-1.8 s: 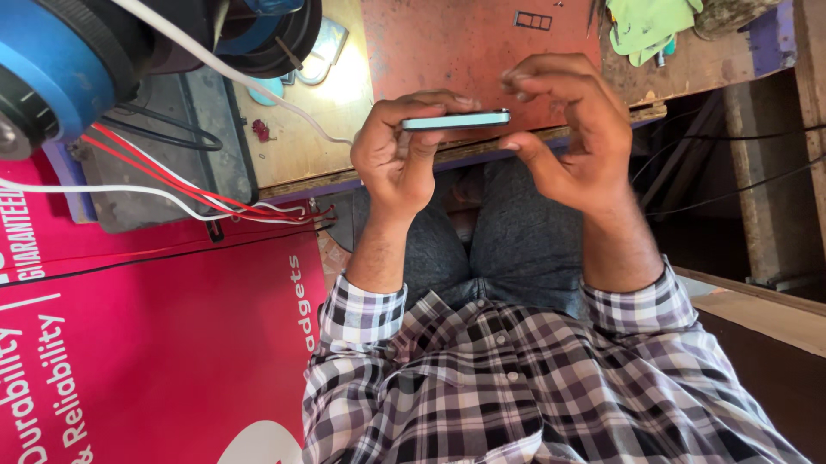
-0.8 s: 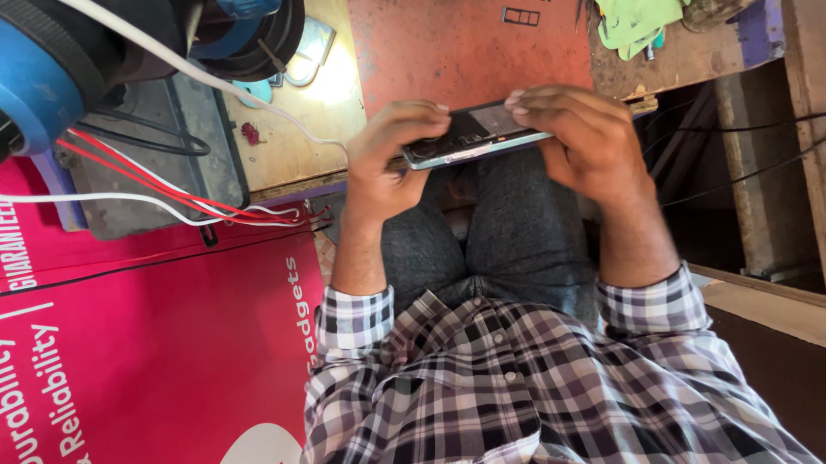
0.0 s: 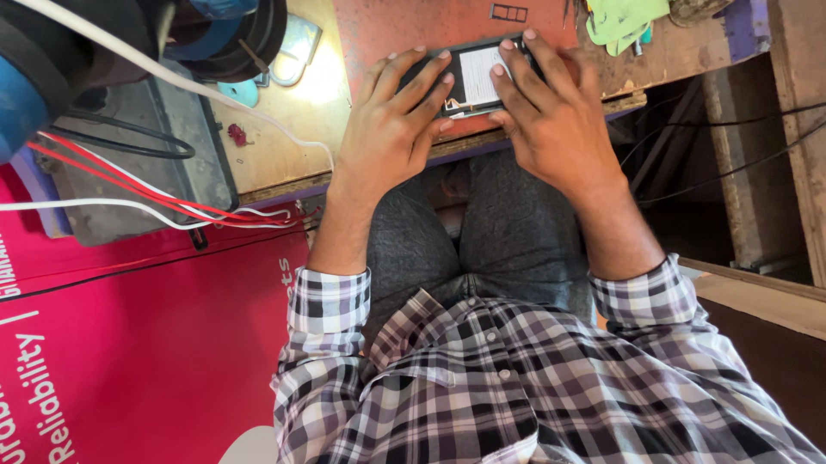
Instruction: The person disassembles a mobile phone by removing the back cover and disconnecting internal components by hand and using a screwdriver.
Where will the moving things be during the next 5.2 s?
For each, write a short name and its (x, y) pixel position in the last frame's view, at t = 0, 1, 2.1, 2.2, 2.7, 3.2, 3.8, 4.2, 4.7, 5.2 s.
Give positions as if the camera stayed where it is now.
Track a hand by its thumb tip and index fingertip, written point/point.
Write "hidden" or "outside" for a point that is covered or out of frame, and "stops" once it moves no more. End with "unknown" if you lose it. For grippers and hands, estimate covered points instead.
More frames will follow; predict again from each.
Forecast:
smartphone with back cover removed: (470, 77) (466, 41) stops
orange precision screwdriver: hidden hidden hidden hidden hidden outside outside outside outside (429, 113)
light green cloth: (623, 18) (623, 18) (623, 18) (623, 18) outside outside outside outside stops
left hand: (449, 120)/(448, 77) (361, 362)/(318, 342) (312, 325)/(316, 336) (304, 308)/(308, 317) (313, 246)/(308, 258) (408, 196)/(393, 192) (348, 41)/outside (318, 37)/outside (357, 85)/(340, 53) (409, 131)/(397, 107)
right hand: (498, 114)/(501, 71) (613, 349)/(655, 306) (652, 290)/(644, 308) (662, 301)/(657, 314) outside unknown

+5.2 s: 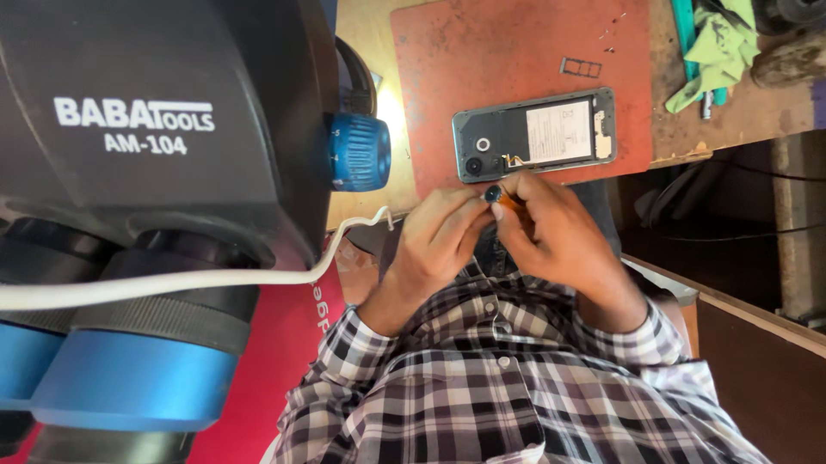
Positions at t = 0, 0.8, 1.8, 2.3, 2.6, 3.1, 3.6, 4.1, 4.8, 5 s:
smartphone with back cover removed: (533, 135) (533, 135) (533, 135) (533, 135) (544, 135) (553, 133) (569, 123) (572, 119) stops
orange precision screwdriver: (510, 202) (565, 173) (571, 187) (742, 120) (733, 6) (752, 106) (679, 137) (640, 125) (583, 116) (572, 124)
left hand: (485, 209)/(483, 197) (483, 193)/(482, 178) (499, 184)/(495, 175) (489, 168)/(477, 163) (486, 174)/(479, 169) (503, 165)/(499, 158) (546, 144)/(551, 128) (536, 133)/(535, 120) (505, 159)/(523, 145) (494, 168)/(528, 154)
right hand: (498, 207)/(507, 202) (556, 179)/(548, 168) (540, 194)/(606, 197) (690, 125)/(818, 117) (705, 23)/(808, 23) (688, 117)/outside (625, 146)/(732, 149) (594, 139)/(702, 136) (569, 137)/(620, 109) (557, 147)/(606, 118)

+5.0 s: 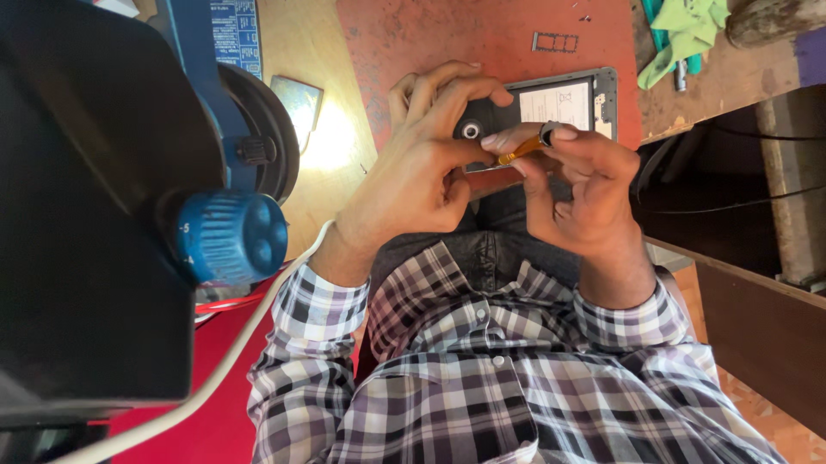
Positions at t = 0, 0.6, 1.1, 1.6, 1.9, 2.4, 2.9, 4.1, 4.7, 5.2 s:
smartphone with back cover removed: (534, 116) (532, 118) (534, 119) (532, 120) (533, 122) (527, 127) (527, 132) stops
orange precision screwdriver: (527, 147) (519, 155) (555, 141) (557, 144) (575, 147) (535, 175) (548, 179) (521, 194) (504, 190) (539, 207)
left hand: (459, 185)/(491, 168) (466, 178)/(496, 162) (472, 179)/(484, 160) (489, 178)/(479, 171) (483, 179)/(473, 173) (480, 168)/(473, 164) (481, 169)/(473, 166) (474, 153)/(473, 145) (471, 149)/(467, 145) (466, 146)/(465, 139)
right hand: (520, 159)/(561, 137) (516, 165)/(550, 144) (544, 154)/(602, 126) (543, 157)/(607, 125) (562, 156)/(631, 121) (512, 179)/(532, 172) (522, 176)/(538, 167) (506, 190)/(514, 174) (510, 187)/(506, 176) (523, 200)/(528, 188)

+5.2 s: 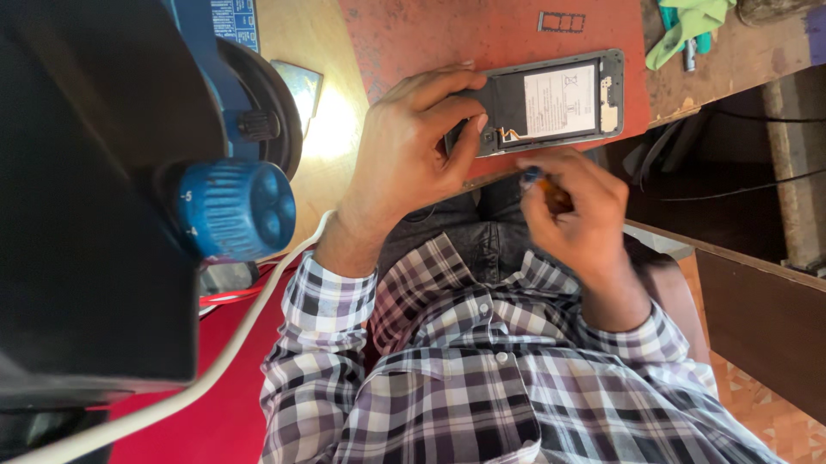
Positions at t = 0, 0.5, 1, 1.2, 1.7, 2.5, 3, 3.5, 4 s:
smartphone with back cover removed: (539, 104) (538, 105) (543, 103) (543, 104) (541, 106) (540, 106) (539, 110) (544, 116) (546, 128)
orange precision screwdriver: (549, 188) (515, 171) (503, 150) (500, 152) (523, 165) (502, 165) (566, 184) (705, 141) (682, 181)
left hand: (476, 122)/(475, 115) (475, 123)/(472, 117) (477, 121)/(476, 116) (477, 119)/(476, 112) (472, 119)/(472, 113) (469, 111)/(468, 104) (469, 111)/(472, 100) (489, 127)/(486, 120) (491, 198)/(485, 193)
right hand: (532, 181)/(538, 169) (502, 170)/(513, 153) (510, 163)/(517, 150) (515, 163)/(518, 153) (506, 166)/(520, 152) (513, 171)/(506, 154) (554, 154)/(557, 158) (672, 143)/(711, 125) (665, 173)/(813, 184)

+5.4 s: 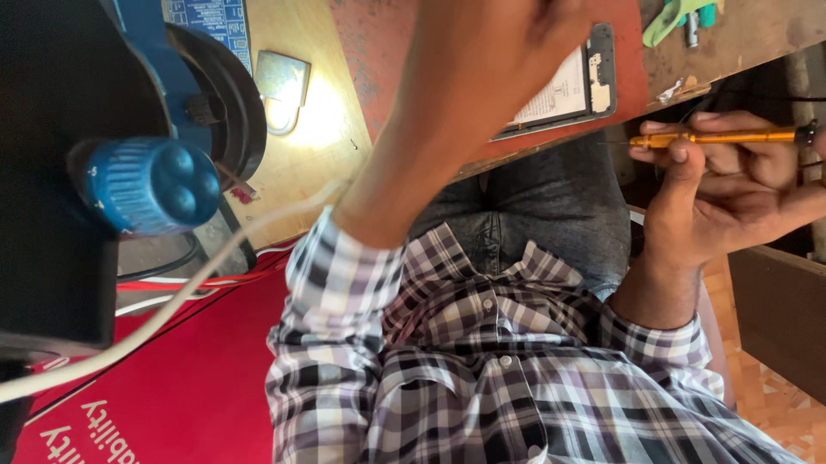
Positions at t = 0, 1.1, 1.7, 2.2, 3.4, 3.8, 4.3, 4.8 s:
smartphone with back cover removed: (542, 88) (542, 88) (542, 88) (542, 88) (542, 88) (504, 86) stops
orange precision screwdriver: (716, 137) (576, 214) (567, 212) (549, 209) (500, 127) (487, 124) (495, 117) (499, 126)
left hand: outside (493, 191)/(449, 177) (487, 185)/(448, 177) (487, 185)/(448, 177) (441, 146)/(444, 115) (464, 151)/(430, 104) (460, 143)/(419, 91) (457, 148)/(419, 94)
right hand: (686, 139)/(809, 142) (550, 238)/(620, 232) (535, 222)/(611, 229) (523, 208)/(592, 218) (501, 138)/(533, 118) (483, 137)/(506, 100) (470, 136)/(502, 86) (464, 133)/(499, 118)

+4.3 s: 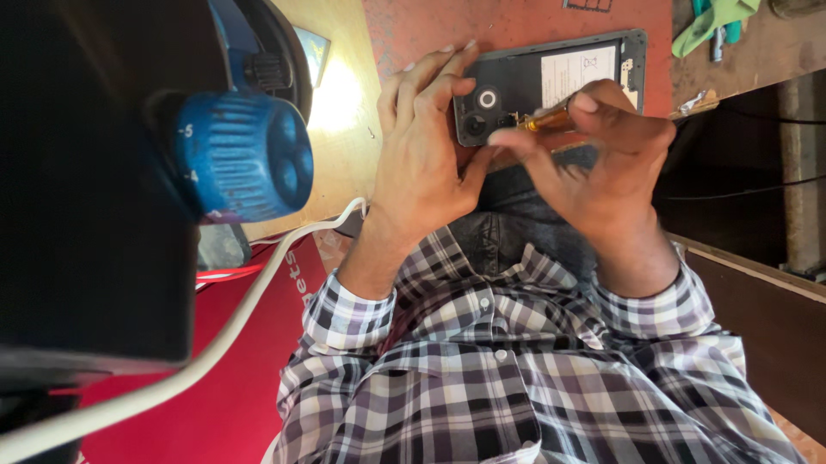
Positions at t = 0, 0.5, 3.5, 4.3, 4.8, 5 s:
orange precision screwdriver: (549, 120) (544, 128) (746, 163) (583, 192) (552, 191) (526, 112)
left hand: (493, 141)/(467, 82) (489, 146)/(466, 85) (568, 9)/outside (492, 170)/(450, 145) (482, 166)/(443, 149) (473, 125)/(433, 93)
right hand: (511, 135)/(572, 89) (504, 132)/(546, 121) (690, 161)/outside (541, 196)/(658, 214) (524, 190)/(591, 193) (514, 116)/(563, 108)

